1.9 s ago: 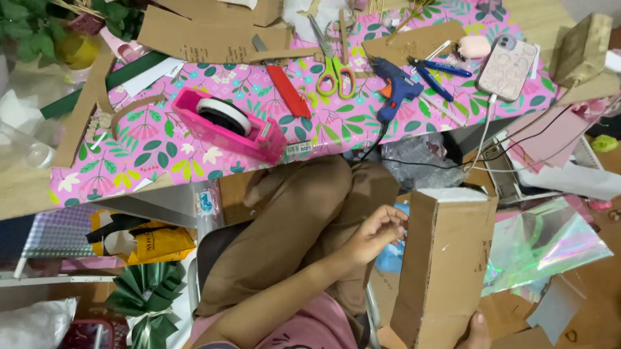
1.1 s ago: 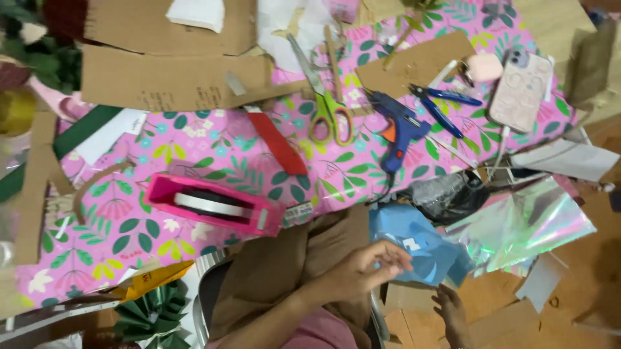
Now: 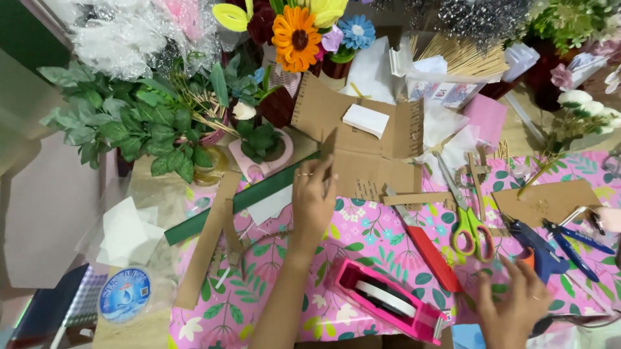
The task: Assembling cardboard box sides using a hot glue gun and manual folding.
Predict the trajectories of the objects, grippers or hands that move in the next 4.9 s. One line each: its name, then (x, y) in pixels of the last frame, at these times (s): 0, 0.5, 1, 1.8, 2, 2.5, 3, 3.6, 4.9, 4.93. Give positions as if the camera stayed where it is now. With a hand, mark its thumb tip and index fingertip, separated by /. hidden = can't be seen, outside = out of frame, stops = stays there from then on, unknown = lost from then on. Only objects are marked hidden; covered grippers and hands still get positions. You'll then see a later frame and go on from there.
creased cardboard sheet printed FRUITY ORANG: (364, 145) (370, 138) (376, 133) (402, 129) (402, 131) (406, 132) (395, 127) (369, 121) (300, 160) (294, 160)
blue hot glue gun: (540, 254) (540, 254) (536, 245) (547, 241) (551, 240) (571, 245) (552, 227) (531, 233) stops
white foam block: (366, 120) (366, 120) (366, 120) (366, 120) (366, 120) (366, 120) (366, 120) (366, 120) (395, 96) (400, 90)
left hand: (335, 177)/(333, 158) (349, 194)/(351, 183) (350, 194)/(353, 179) (359, 197)/(362, 179) (359, 198)/(362, 180) (362, 200)/(362, 181) (357, 187)/(334, 152) (327, 167)/(323, 142) (289, 152)/(301, 123) (287, 152)/(299, 121)
right hand: (482, 274)/(505, 258) (517, 292)/(541, 287) (521, 287)/(541, 279) (528, 270)/(563, 263) (546, 269)/(567, 258) (557, 269)/(583, 264) (534, 245)/(562, 235) (408, 229)/(418, 173) (409, 118)/(418, 112) (415, 117)/(425, 113)

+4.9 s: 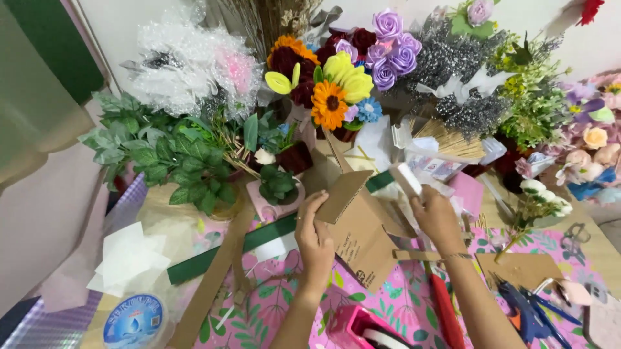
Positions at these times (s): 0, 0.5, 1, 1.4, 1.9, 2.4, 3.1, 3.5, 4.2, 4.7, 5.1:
creased cardboard sheet printed FRUITY ORANG: (359, 221) (326, 243) outside outside outside outside outside outside outside outside outside
white foam block: (406, 180) outside outside stops
left hand: (313, 218)/(329, 194) (290, 237)/(304, 207) outside outside (281, 301)/(263, 268) outside outside outside outside outside outside
right hand: (411, 203)/(418, 201) (440, 327)/(437, 298) outside/(429, 344) outside unknown

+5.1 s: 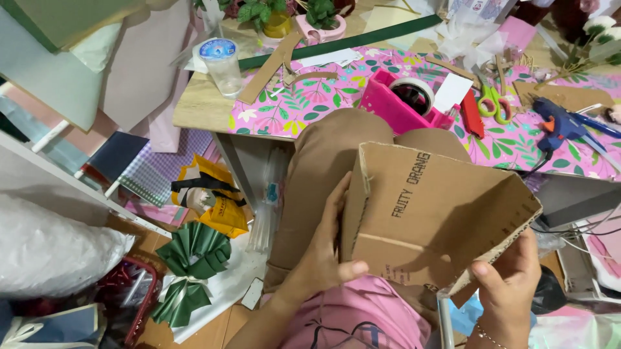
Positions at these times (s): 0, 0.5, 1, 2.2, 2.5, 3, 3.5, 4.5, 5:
creased cardboard sheet printed FRUITY ORANG: (427, 218) (433, 214) (473, 224) (438, 248) (428, 239) (409, 235) (386, 228) stops
white foam block: (452, 93) (452, 93) (452, 93) (452, 93) (452, 93) (452, 93) (452, 93) (467, 114) (476, 113)
left hand: (370, 273)/(351, 178) (428, 260)/(371, 185) (481, 297)/(443, 209) (434, 264)/(417, 197) (428, 262)/(399, 199) (342, 224)/(344, 187) (307, 214)/(315, 191) (287, 208)/(290, 181) (293, 213)/(300, 186)
right hand: (474, 265)/(502, 218) (442, 262)/(508, 208) (453, 291)/(468, 258) (471, 279)/(471, 224) (447, 262)/(471, 211) (525, 184)/(498, 167) (468, 110)/(461, 102) (477, 123)/(467, 124) (492, 130)/(481, 119)

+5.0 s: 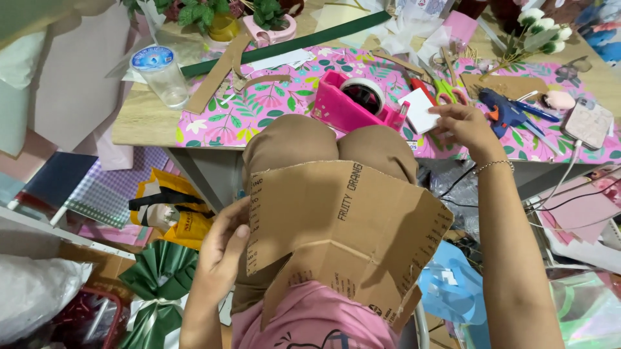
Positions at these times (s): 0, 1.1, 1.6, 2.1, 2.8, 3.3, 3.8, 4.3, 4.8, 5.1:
creased cardboard sheet printed FRUITY ORANG: (344, 233) (339, 236) (359, 235) (375, 208) (383, 217) (386, 210) (388, 218) (388, 217) (388, 222) (387, 223)
blue hot glue gun: (503, 111) (531, 99) (607, 257) (549, 239) (476, 217) (411, 229) (357, 228) (346, 228) (352, 227) (360, 223)
left hand: (245, 230)/(252, 200) (222, 216)/(233, 191) (292, 219)/(297, 196) (292, 210)/(295, 198) (300, 222)/(307, 208) (301, 223)/(310, 215) (311, 223)/(314, 223) (313, 227)/(318, 222) (314, 228)/(319, 224) (313, 229)/(320, 227)
right hand: (441, 123)/(430, 113) (526, 127)/(521, 125) outside/(600, 204) (546, 278)/(533, 281) (455, 243)/(461, 220) (400, 252)/(397, 233) (358, 255)/(351, 240) (350, 254)/(345, 241) (356, 254)/(348, 241) (361, 250)/(357, 240)

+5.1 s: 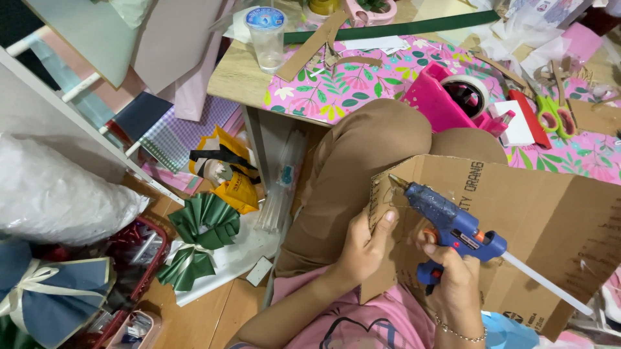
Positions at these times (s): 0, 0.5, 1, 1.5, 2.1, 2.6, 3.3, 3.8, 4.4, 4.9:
creased cardboard sheet printed FRUITY ORANG: (471, 231) (476, 234) (483, 233) (481, 231) (482, 231) (475, 233) (471, 232) stops
blue hot glue gun: (451, 223) (461, 221) (461, 221) (464, 218) (466, 225) (499, 233) (509, 239) (542, 244) (569, 250) (582, 249)
right hand: (432, 251)/(430, 240) (439, 245)/(435, 228) (439, 244)/(434, 234) (442, 241)/(441, 228) (443, 244)/(442, 233) (472, 251)/(472, 237) (481, 254)/(482, 242) (506, 257)/(506, 249) (528, 262)/(535, 252) (539, 257)/(544, 247)

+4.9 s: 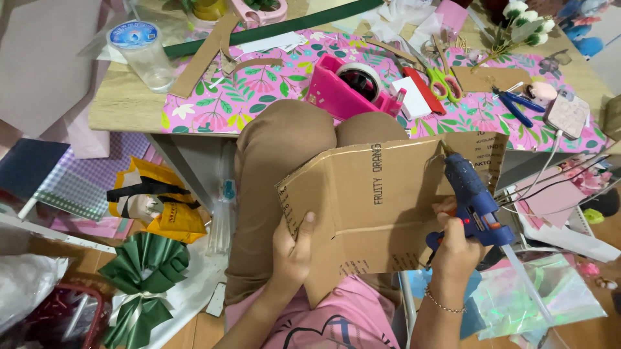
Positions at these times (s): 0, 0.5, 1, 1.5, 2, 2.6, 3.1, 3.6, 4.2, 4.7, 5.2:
creased cardboard sheet printed FRUITY ORANG: (386, 208) (382, 207) (383, 207) (382, 208) (374, 199) (316, 219) stops
blue hot glue gun: (475, 201) (493, 198) (509, 204) (523, 207) (531, 205) (490, 94) (485, 98) (489, 99) (481, 103) stops
white foam block: (412, 98) (412, 98) (412, 98) (412, 98) (412, 98) (412, 98) (412, 98) (412, 98) (408, 92) (476, 76) (369, 165)
left hand: (311, 218)/(314, 213) (310, 218)/(314, 214) (310, 218)/(313, 215) (309, 218)/(314, 214) (290, 214)/(292, 199) (230, 224)/(237, 206) (233, 220)/(239, 202) (218, 225)/(213, 187) (99, 250)/(64, 213) (148, 279)/(118, 261) (307, 226)/(314, 189)
right hand: (446, 216)/(448, 207) (460, 217)/(465, 204) (473, 221)/(474, 214) (481, 221)/(487, 216) (498, 219)/(503, 207) (491, 109)/(484, 103) (492, 108)/(487, 107) (493, 109)/(490, 110) (404, 114)/(418, 100) (481, 106)/(490, 93) (410, 174)/(408, 152)

